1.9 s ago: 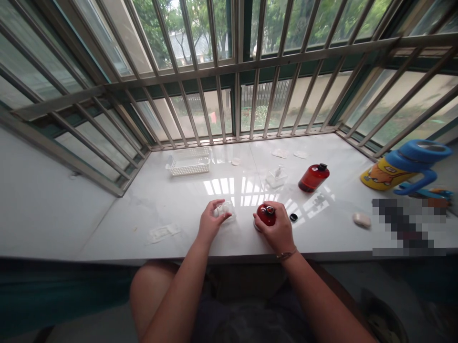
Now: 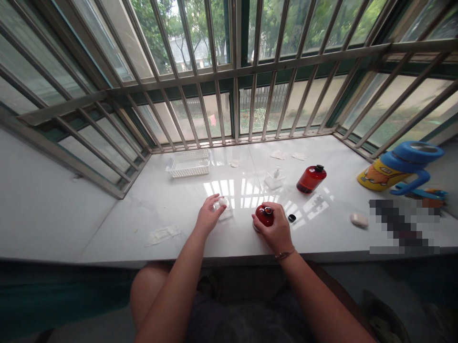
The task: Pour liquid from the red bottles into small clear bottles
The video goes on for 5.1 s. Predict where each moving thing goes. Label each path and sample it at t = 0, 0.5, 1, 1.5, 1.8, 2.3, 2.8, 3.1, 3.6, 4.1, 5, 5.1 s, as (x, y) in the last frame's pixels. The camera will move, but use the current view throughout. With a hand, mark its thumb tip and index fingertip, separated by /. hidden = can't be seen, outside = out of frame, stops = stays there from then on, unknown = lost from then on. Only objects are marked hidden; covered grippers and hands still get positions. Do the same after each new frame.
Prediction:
red bottle: (264, 216) (264, 216) (264, 216) (264, 217) (264, 217) (264, 216) (265, 216) (264, 216) (264, 217) (258, 223) (258, 230) (258, 231)
small clear square bottle: (224, 211) (223, 211) (223, 211) (223, 211) (223, 211) (223, 211) (223, 211) (223, 211) (228, 226) (229, 234) stops
white pump top: (222, 202) (220, 200) (198, 208) (169, 229) (169, 233) stops
left hand: (225, 206)/(222, 199) (224, 202)/(221, 198) (202, 211)/(199, 204) (168, 233)/(171, 225) (171, 236)/(170, 222) (199, 224)/(193, 208) (214, 225)/(206, 206) (230, 217)/(217, 196) (236, 235)/(228, 216) (237, 242)/(228, 222) (235, 249)/(223, 226) (234, 248)/(223, 226)
right hand: (255, 215)/(263, 205) (255, 215)/(263, 205) (255, 216)/(263, 205) (255, 216)/(263, 205) (255, 216)/(263, 206) (255, 217)/(267, 201) (255, 216)/(268, 199) (255, 216)/(264, 204) (254, 218)/(264, 205) (254, 233)/(259, 210) (252, 243)/(257, 216) (251, 243)/(257, 218)

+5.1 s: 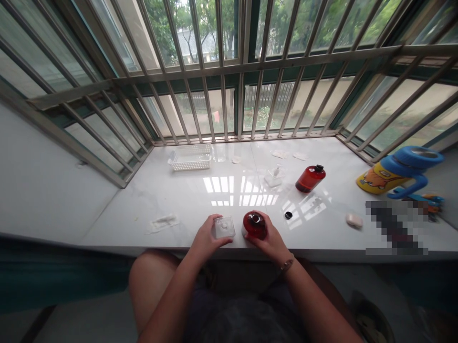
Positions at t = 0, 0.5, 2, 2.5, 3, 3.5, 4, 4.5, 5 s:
red bottle: (255, 225) (252, 223) (254, 217) (253, 215) (252, 214) (253, 213) (254, 211) stops
left hand: (231, 240)/(222, 218) (231, 244)/(220, 214) (236, 248)/(227, 219) stops
right hand: (247, 236)/(254, 212) (251, 230)/(251, 207) (256, 219)/(244, 206) (256, 216)/(243, 206) (256, 215)/(241, 206) (256, 214)/(241, 206) stops

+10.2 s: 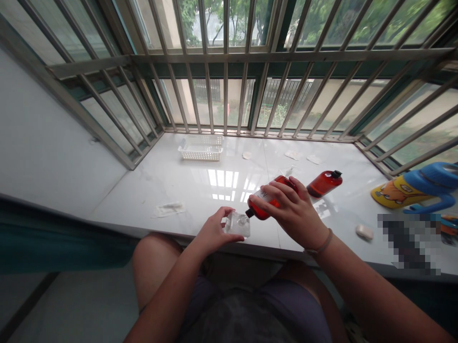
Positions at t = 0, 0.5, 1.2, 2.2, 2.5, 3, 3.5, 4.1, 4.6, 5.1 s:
red bottle: (269, 198) (268, 197) (267, 196) (267, 195) (267, 195) (268, 194) (268, 197) (263, 211) (261, 211) (265, 211)
small clear square bottle: (238, 224) (238, 224) (238, 224) (239, 224) (239, 224) (241, 224) (244, 222) (229, 216) (223, 214) (223, 214)
black bottle cap: hidden hidden hidden hidden hidden hidden hidden (298, 217) (297, 217) (282, 212)
left hand: (244, 240)/(235, 214) (244, 241)/(235, 214) (244, 240)/(235, 214) (244, 240)/(235, 214) (245, 240)/(236, 214) (246, 239)/(237, 213) (250, 238)/(240, 212) (232, 224)/(224, 204) (231, 221)/(218, 191) (279, 230)/(270, 191)
right hand: (271, 204)/(253, 199) (270, 203)/(252, 199) (267, 204)/(250, 200) (264, 203)/(247, 201) (265, 202)/(247, 201) (267, 202)/(247, 200) (270, 204)/(252, 198) (252, 220)/(265, 202) (293, 215)/(298, 211) (283, 216)/(274, 206)

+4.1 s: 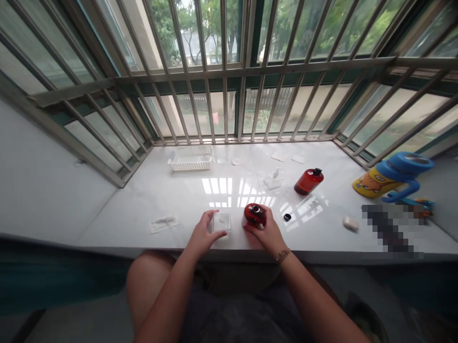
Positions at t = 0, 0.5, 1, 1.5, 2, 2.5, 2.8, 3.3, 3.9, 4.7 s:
red bottle: (254, 215) (252, 216) (256, 215) (256, 215) (256, 216) (255, 215) (255, 215) (260, 217) (302, 209) (309, 205)
white pump top: (167, 221) (167, 221) (167, 221) (167, 221) (167, 221) (167, 221) (167, 221) (167, 221) (169, 222) (206, 206)
black bottle cap: (287, 217) (287, 217) (271, 214) (260, 210) (259, 212) (258, 212) (258, 213) (259, 213) (310, 201) (319, 198)
left hand: (226, 232)/(217, 213) (224, 229)/(209, 201) (270, 233)/(258, 195) (266, 226)/(260, 201) (267, 227)/(257, 198) (267, 227)/(256, 199) (268, 228)/(256, 200) (261, 223)/(252, 199) (166, 220)/(170, 213) (206, 208)/(208, 203)
right hand: (244, 225)/(256, 206) (284, 215)/(289, 211) (272, 217)/(263, 209) (263, 214)/(254, 206) (266, 214)/(270, 207) (268, 221)/(273, 208) (264, 219)/(272, 208) (254, 216)/(258, 206) (296, 203)/(312, 193) (303, 199)/(320, 193)

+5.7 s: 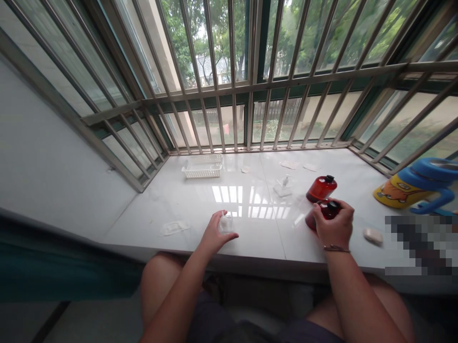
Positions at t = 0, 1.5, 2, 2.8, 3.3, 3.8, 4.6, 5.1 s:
red bottle: (322, 213) (327, 214) (327, 214) (327, 214) (327, 214) (327, 214) (348, 195) (339, 189)
small clear square bottle: (227, 227) (242, 230) (243, 231) (243, 230) (245, 227) (272, 216) (288, 208) (288, 208)
white pump top: (225, 221) (242, 225) (242, 227) (242, 227) (244, 223) (271, 212) (288, 203) (288, 203)
black bottle cap: (332, 205) (339, 203) (339, 203) (339, 203) (339, 203) (339, 203) (357, 185) hidden
left hand: (236, 235)/(227, 213) (254, 239)/(242, 217) (253, 238)/(241, 217) (252, 237)/(240, 216) (255, 234)/(244, 215) (281, 222)/(271, 209) (276, 190)/(270, 186) (290, 188)/(285, 177)
right hand: (315, 207)/(333, 200) (245, 234)/(252, 222) (248, 239)/(258, 224) (249, 239)/(256, 222) (261, 245)/(265, 228) (321, 223)/(325, 213) (344, 189)/(353, 183) (335, 184)/(342, 178)

